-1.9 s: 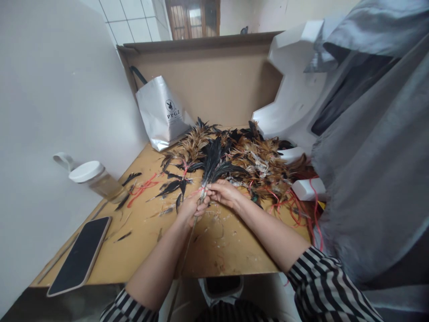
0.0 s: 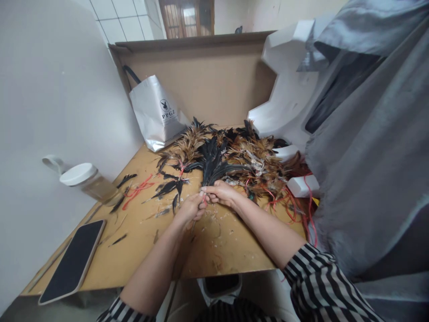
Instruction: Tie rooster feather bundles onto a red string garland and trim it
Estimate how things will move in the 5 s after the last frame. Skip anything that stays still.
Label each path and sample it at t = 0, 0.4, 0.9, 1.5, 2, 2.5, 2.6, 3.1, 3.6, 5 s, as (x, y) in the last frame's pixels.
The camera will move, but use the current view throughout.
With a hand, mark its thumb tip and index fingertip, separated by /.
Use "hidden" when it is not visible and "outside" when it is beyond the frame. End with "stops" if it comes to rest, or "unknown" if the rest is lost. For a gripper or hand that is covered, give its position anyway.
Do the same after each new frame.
black feather bundle on a stick: (210, 168) (208, 168) (210, 167) (205, 167) (201, 168) (170, 159) (175, 160) stops
left hand: (205, 190)/(207, 200) (204, 189)/(207, 197) (206, 192)/(206, 199) (202, 189)/(200, 196) (202, 188)/(203, 198) (176, 178)/(177, 185) (178, 179)/(179, 185) stops
right hand: (200, 191)/(207, 195) (201, 187)/(208, 192) (203, 188)/(208, 192) (204, 184)/(208, 187) (267, 187)/(267, 180) (238, 178)/(237, 179) (226, 172)/(226, 174) (208, 171)/(209, 169) (215, 167)/(216, 169) (208, 171)/(210, 172)

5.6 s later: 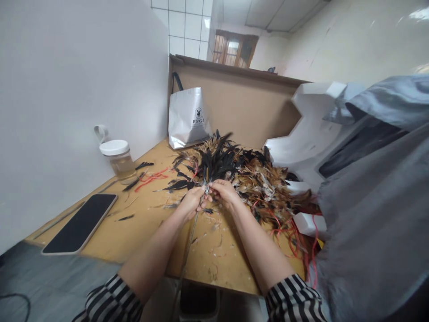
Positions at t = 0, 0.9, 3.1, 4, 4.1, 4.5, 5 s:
black feather bundle on a stick: (209, 169) (210, 169) (219, 175) (219, 173) (220, 173) (219, 172) (224, 177)
long red string: (314, 250) (314, 250) (314, 250) (314, 250) (314, 250) (319, 265) (270, 215)
left hand: (208, 185)/(210, 191) (206, 186)/(210, 193) (218, 199)/(215, 203) (213, 198)/(212, 198) (212, 198)/(213, 198) (211, 197)/(212, 197) (215, 203)/(218, 203)
right hand: (208, 184)/(213, 188) (205, 184)/(210, 189) (204, 192)/(212, 197) (329, 242)/(326, 236) (332, 251)/(329, 243) (319, 238)/(320, 238) (226, 230)/(218, 234)

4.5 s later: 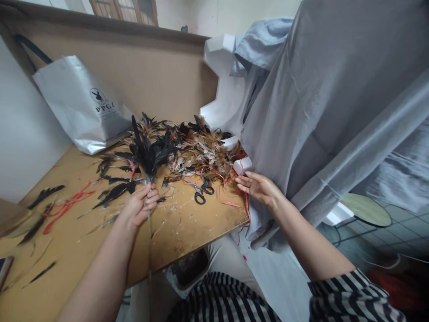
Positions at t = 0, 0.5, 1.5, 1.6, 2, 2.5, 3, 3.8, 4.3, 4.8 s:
black feather bundle on a stick: (150, 159) (158, 162) (149, 161) (147, 160) (150, 162) (149, 161) (150, 162) (140, 158) (139, 161) (137, 163)
long red string: (246, 192) (205, 176) (171, 215) (169, 216) (178, 226) (190, 231) (196, 224) (213, 203) (300, 219) (282, 248)
left hand: (153, 188)/(153, 188) (160, 191)/(162, 190) (153, 193)/(149, 193) (151, 192)/(146, 193) (155, 189)/(151, 191) (154, 189)/(152, 191) (154, 189)/(151, 193) (142, 185)/(139, 187) (140, 186)/(137, 187) (139, 187)/(136, 188)
right hand: (245, 174)/(246, 174) (172, 210)/(168, 217) (172, 253)/(163, 257) (178, 258)/(171, 263) (211, 212)/(208, 212) (236, 173)/(234, 177) (191, 190)/(192, 199) (272, 198)/(260, 203) unknown

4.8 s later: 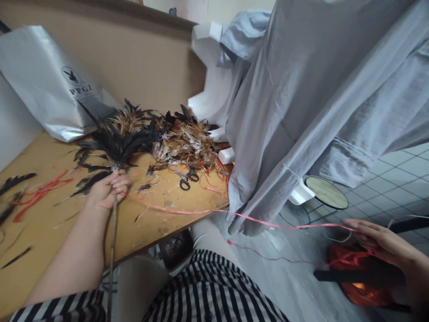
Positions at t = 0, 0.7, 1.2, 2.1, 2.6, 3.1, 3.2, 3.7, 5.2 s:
black feather bundle on a stick: (119, 148) (153, 153) (127, 148) (131, 148) (114, 148) (138, 151) (141, 151) (141, 148) (142, 147)
long red string: (251, 219) (165, 215) (170, 226) (160, 222) (168, 187) (171, 198) (170, 201) (170, 200) (161, 209)
left hand: (122, 173)/(118, 173) (152, 178)/(155, 180) (134, 172)/(134, 173) (137, 173)/(138, 175) (129, 170)/(131, 172) (145, 174)/(148, 174) (147, 175)/(151, 176) (149, 173)/(148, 180) (144, 172)/(146, 178)
right hand: (343, 220)/(334, 220) (159, 178)/(155, 177) (217, 196)/(214, 199) (161, 210)/(161, 205) (148, 150)/(147, 155) (142, 163)/(140, 170) (144, 163)/(142, 169) (142, 152)/(141, 160) (142, 175)/(151, 181)

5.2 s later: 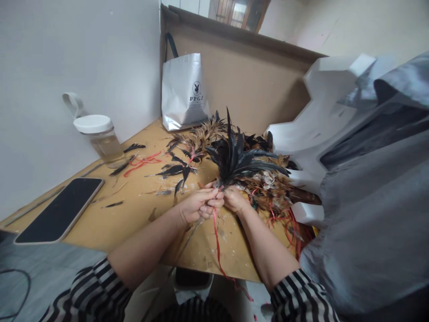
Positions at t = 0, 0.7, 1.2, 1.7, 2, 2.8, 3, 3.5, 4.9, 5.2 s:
black feather bundle on a stick: (229, 165) (226, 165) (228, 160) (226, 163) (226, 164) (231, 194) (232, 194) (225, 178) (227, 169) (228, 170)
long red string: (217, 240) (225, 240) (224, 242) (227, 237) (228, 234) (231, 244) (230, 249) (227, 234) (227, 237) (229, 237)
right hand: (213, 189)/(215, 197) (214, 191)/(214, 199) (208, 185)/(215, 190) (222, 171)/(227, 181) (232, 179)/(231, 188) (211, 191)/(214, 192) (217, 195)/(216, 197) (218, 165)/(218, 167) (217, 187)/(217, 193) (216, 185)/(214, 191)

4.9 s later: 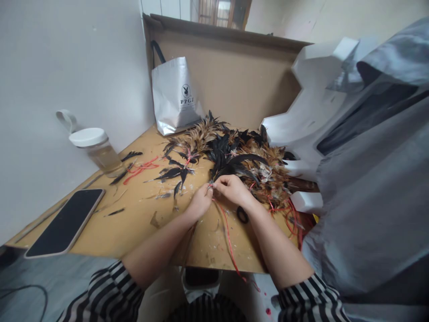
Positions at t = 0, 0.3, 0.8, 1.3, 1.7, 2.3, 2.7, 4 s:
long red string: (227, 233) (229, 232) (230, 233) (229, 233) (227, 233) (234, 229) (240, 223) (237, 221)
left hand: (215, 189)/(217, 189) (215, 185)/(215, 194) (213, 183)/(215, 190) (212, 181)/(213, 196) (208, 180)/(211, 193) (206, 178)/(206, 189) (204, 177)/(207, 188) (216, 186)/(218, 186)
right hand: (214, 185)/(214, 191) (211, 183)/(211, 189) (214, 181)/(218, 188) (211, 181)/(215, 192) (212, 182)/(214, 194) (219, 193)/(219, 197) (226, 181)/(225, 184) (223, 175)/(221, 176)

